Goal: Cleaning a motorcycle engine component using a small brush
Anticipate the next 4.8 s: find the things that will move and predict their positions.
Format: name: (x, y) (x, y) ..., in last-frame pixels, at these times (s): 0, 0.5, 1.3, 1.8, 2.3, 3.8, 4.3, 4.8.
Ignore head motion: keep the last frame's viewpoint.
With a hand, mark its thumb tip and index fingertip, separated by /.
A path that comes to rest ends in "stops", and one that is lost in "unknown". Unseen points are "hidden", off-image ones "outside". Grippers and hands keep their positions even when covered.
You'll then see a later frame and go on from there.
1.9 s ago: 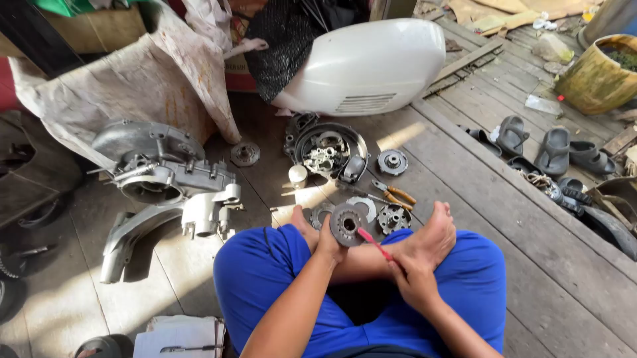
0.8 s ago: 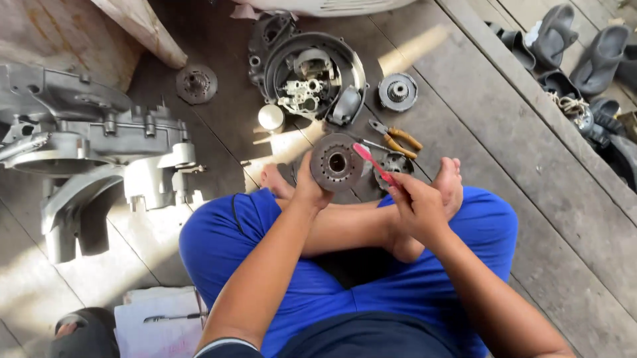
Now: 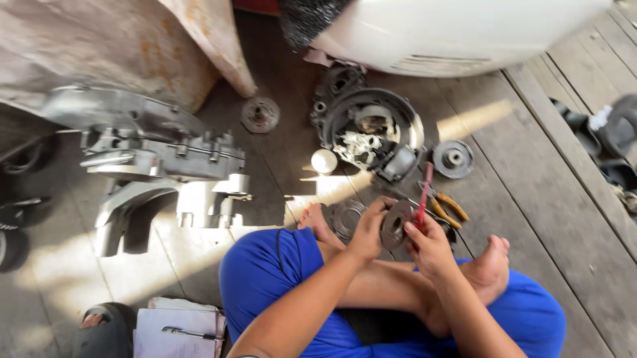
round metal clutch hub with toothed centre: (396, 226) (405, 199) (402, 206) (439, 225) (390, 223) (392, 224) (391, 242) (389, 242)
red toothbrush: (424, 196) (438, 189) (439, 195) (495, 216) (418, 252) (414, 249) (433, 293) (417, 284)
left hand: (389, 211)/(396, 200) outside outside (413, 204)/(433, 198) (386, 202)/(401, 200) (384, 206)/(392, 203) (388, 225)/(397, 227) (385, 228)/(394, 223)
right hand: (405, 221)/(406, 214) (419, 205)/(425, 200) (420, 211)/(424, 207) (462, 235)/(463, 227) (440, 266)/(433, 254) (433, 274)/(428, 253) (443, 330)/(424, 287) (416, 289)/(408, 276)

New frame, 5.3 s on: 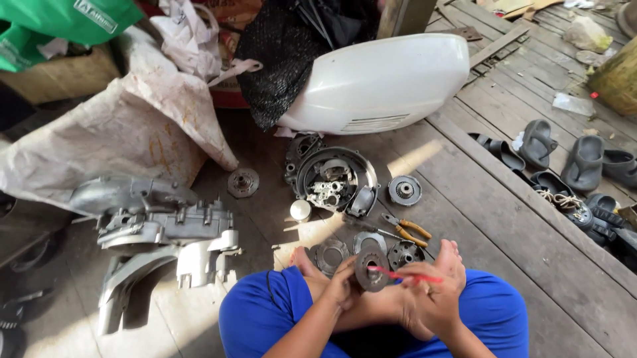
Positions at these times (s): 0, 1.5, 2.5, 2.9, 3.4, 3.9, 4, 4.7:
round metal clutch hub with toothed centre: (372, 268) (379, 266) (384, 267) (380, 267) (380, 278) (369, 277) (366, 277) (365, 281)
red toothbrush: (404, 275) (404, 259) (410, 251) (405, 255) (401, 269) (390, 288) (394, 285) (387, 296)
left hand: (360, 263)/(365, 257) (369, 269)/(372, 254) (378, 276)/(373, 256) (374, 275)/(374, 259) (368, 274)/(375, 261) (364, 265)/(373, 261) (364, 264)/(372, 260) (365, 258)/(373, 257)
right hand: (410, 280)/(394, 277) (413, 252)/(408, 255) (410, 246)/(402, 250) (413, 244)/(403, 250) (400, 263)/(391, 267) (385, 288)/(380, 286) (390, 288)/(382, 287) (387, 299)/(381, 289)

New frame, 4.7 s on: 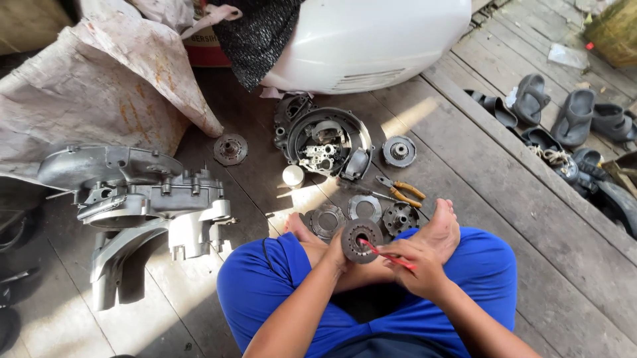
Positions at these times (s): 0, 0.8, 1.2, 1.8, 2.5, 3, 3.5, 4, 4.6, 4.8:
round metal clutch hub with toothed centre: (361, 241) (361, 233) (360, 233) (364, 233) (366, 228) (363, 230) (363, 235) (365, 235) (366, 233) (363, 230)
red toothbrush: (386, 255) (382, 243) (379, 246) (380, 240) (392, 218) (391, 232) (383, 250) (392, 242) (385, 244) (383, 238)
right hand: (386, 257)/(380, 247) (376, 249)/(375, 244) (373, 253)/(371, 247) (385, 232)/(387, 232) (381, 225)/(376, 226) (393, 229)/(384, 229) (379, 259)/(377, 251) (385, 252)/(383, 246) (382, 252)/(378, 246) (381, 250)/(377, 244)

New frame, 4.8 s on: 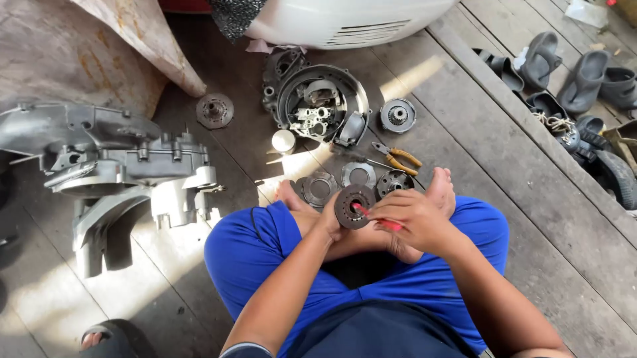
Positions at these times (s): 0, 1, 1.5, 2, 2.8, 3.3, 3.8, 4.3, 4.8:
round metal clutch hub with toothed centre: (355, 207) (345, 203) (342, 204) (343, 205) (348, 206) (348, 207) (356, 214) (358, 220) (357, 225)
red toothbrush: (377, 218) (333, 220) (334, 219) (335, 222) (396, 227) (375, 234) (378, 253) (389, 250) (397, 245)
left hand: (350, 191)/(357, 197) (333, 191)/(342, 193) (340, 185)/(349, 187) (331, 188)/(341, 192) (335, 194)/(347, 198) (337, 194)/(351, 197) (340, 197)/(356, 201) (343, 203)/(360, 206) (342, 205)/(361, 207)

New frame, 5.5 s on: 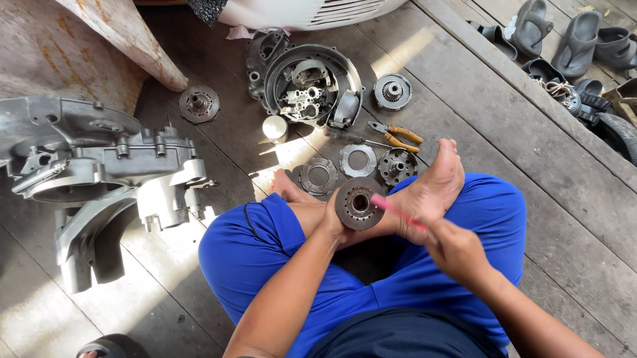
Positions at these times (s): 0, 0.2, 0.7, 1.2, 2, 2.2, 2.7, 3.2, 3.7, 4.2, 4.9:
red toothbrush: (406, 218) (403, 223) (406, 212) (405, 214) (398, 234) (405, 217) (405, 217) (405, 222) (397, 231) (394, 238) (397, 237)
left hand: (341, 180)/(365, 181) (355, 181)/(366, 196) (353, 184)/(363, 197) (350, 182)/(357, 192) (346, 177)/(358, 192) (351, 169)/(371, 187) (339, 173)/(362, 180) (347, 178)/(358, 191) (345, 179)/(354, 192) (351, 181)/(360, 191) (352, 181)/(361, 193)
right hand: (414, 242)/(414, 233) (421, 242)/(419, 236) (420, 239)/(419, 230) (424, 243)/(423, 237) (423, 240)/(424, 238) (428, 235)/(422, 225) (425, 232)/(419, 222) (427, 234)/(421, 225) (423, 240)/(421, 233) stops

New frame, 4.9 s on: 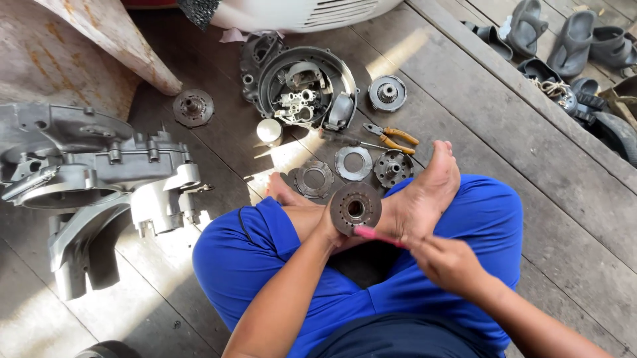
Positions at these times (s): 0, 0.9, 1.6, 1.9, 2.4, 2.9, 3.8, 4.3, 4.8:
red toothbrush: (391, 241) (402, 219) (391, 208) (382, 212) (368, 226) (369, 214) (364, 226) (364, 224) (371, 219)
left hand: (345, 185)/(355, 197) (347, 188)/(358, 202) (349, 186)/(361, 200) (351, 186)/(363, 201) (350, 185)/(361, 199) (358, 188)/(361, 195) (343, 186)/(352, 197) (349, 184)/(353, 197) (350, 182)/(360, 196)
right hand: (417, 247)/(417, 241) (418, 238)/(418, 230) (410, 227)/(408, 218) (399, 225)/(397, 216) (384, 227)/(385, 218) (389, 225)/(386, 218) (387, 231)/(384, 223) (384, 231)/(385, 224) (387, 228)/(390, 222)

